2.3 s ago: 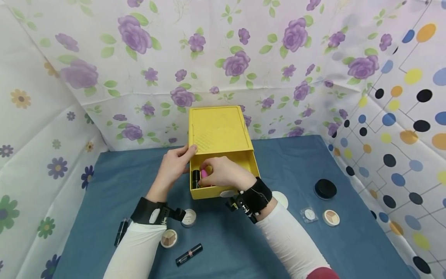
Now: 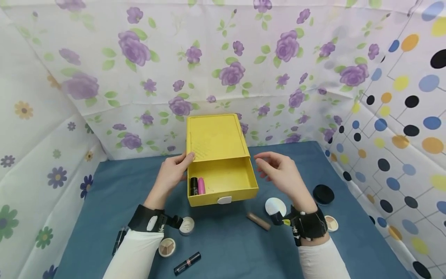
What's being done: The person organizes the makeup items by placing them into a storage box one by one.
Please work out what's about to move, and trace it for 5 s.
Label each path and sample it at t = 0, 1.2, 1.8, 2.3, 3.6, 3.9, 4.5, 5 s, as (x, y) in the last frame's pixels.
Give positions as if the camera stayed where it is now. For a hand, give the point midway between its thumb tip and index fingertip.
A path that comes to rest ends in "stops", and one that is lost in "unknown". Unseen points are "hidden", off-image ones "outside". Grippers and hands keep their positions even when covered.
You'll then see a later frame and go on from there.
beige lipstick tube: (259, 222) (259, 222) (256, 221) (251, 219) (257, 219) (260, 217) (270, 198) (269, 172)
right hand: (251, 159) (250, 207) (245, 213) (247, 214) (249, 210) (252, 206) (262, 186) (262, 162)

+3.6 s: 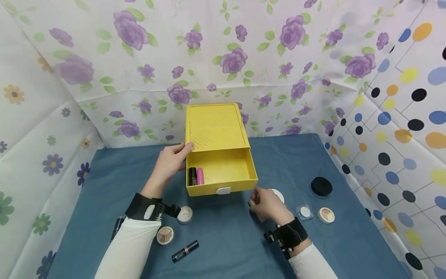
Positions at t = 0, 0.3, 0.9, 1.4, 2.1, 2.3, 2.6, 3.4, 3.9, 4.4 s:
beige lipstick tube: (256, 211) (259, 209) (270, 191) (271, 165) (236, 165) (230, 166) (222, 168) (213, 172) (209, 173) (206, 174)
right hand: (247, 202) (250, 198) (261, 178) (263, 155) (228, 158) (221, 161) (216, 165) (208, 172) (204, 171) (203, 168)

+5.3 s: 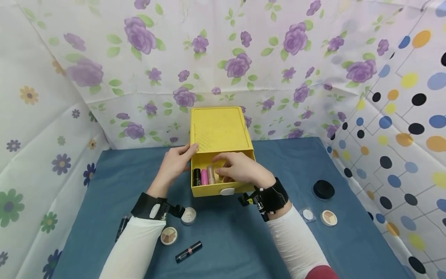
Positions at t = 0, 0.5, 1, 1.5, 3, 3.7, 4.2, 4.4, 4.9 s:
black lipstick with a rose-gold band: (189, 252) (189, 252) (189, 252) (189, 252) (189, 252) (193, 250) (191, 252) (193, 246) (192, 237)
left hand: (194, 142) (194, 142) (194, 143) (194, 143) (192, 226) (194, 247) (193, 248) (191, 245) (191, 238)
right hand: (211, 167) (231, 147) (244, 134) (243, 138) stops

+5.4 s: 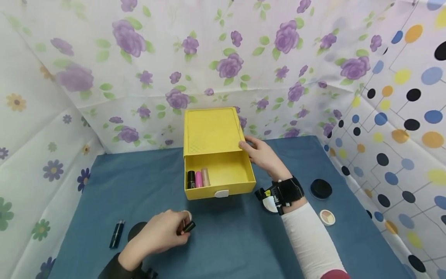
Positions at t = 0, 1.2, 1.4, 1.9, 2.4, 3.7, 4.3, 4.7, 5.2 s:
black lipstick with a rose-gold band: (185, 230) (165, 191) (174, 182) (191, 169) (206, 167) (216, 180) (215, 182) (214, 182) (212, 176)
left hand: (186, 231) (175, 180) (183, 173) (197, 160) (211, 159) (219, 175) (216, 172) stops

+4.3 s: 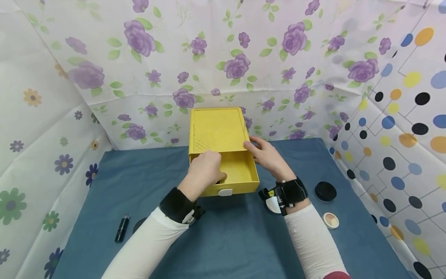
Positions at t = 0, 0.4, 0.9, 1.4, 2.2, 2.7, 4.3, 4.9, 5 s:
black lipstick with a clear tip: (122, 229) (122, 229) (122, 229) (122, 229) (122, 229) (123, 227) (115, 229) (114, 222) (114, 221)
left hand: (220, 171) (220, 171) (219, 171) (181, 160) (121, 199) (123, 216) (121, 219) (118, 209) (118, 209)

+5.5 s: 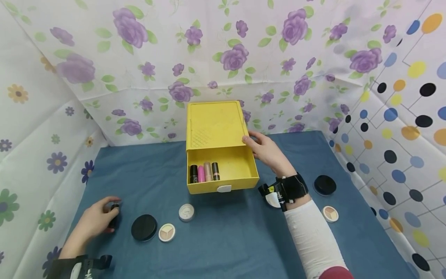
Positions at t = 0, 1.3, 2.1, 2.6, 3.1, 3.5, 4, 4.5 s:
black lipstick with a clear tip: (114, 215) (119, 207) (135, 186) (154, 171) (184, 161) (204, 161) (224, 166) (227, 168)
left hand: (119, 201) (126, 194) (140, 172) (159, 158) (187, 150) (207, 152) (227, 158) (232, 166)

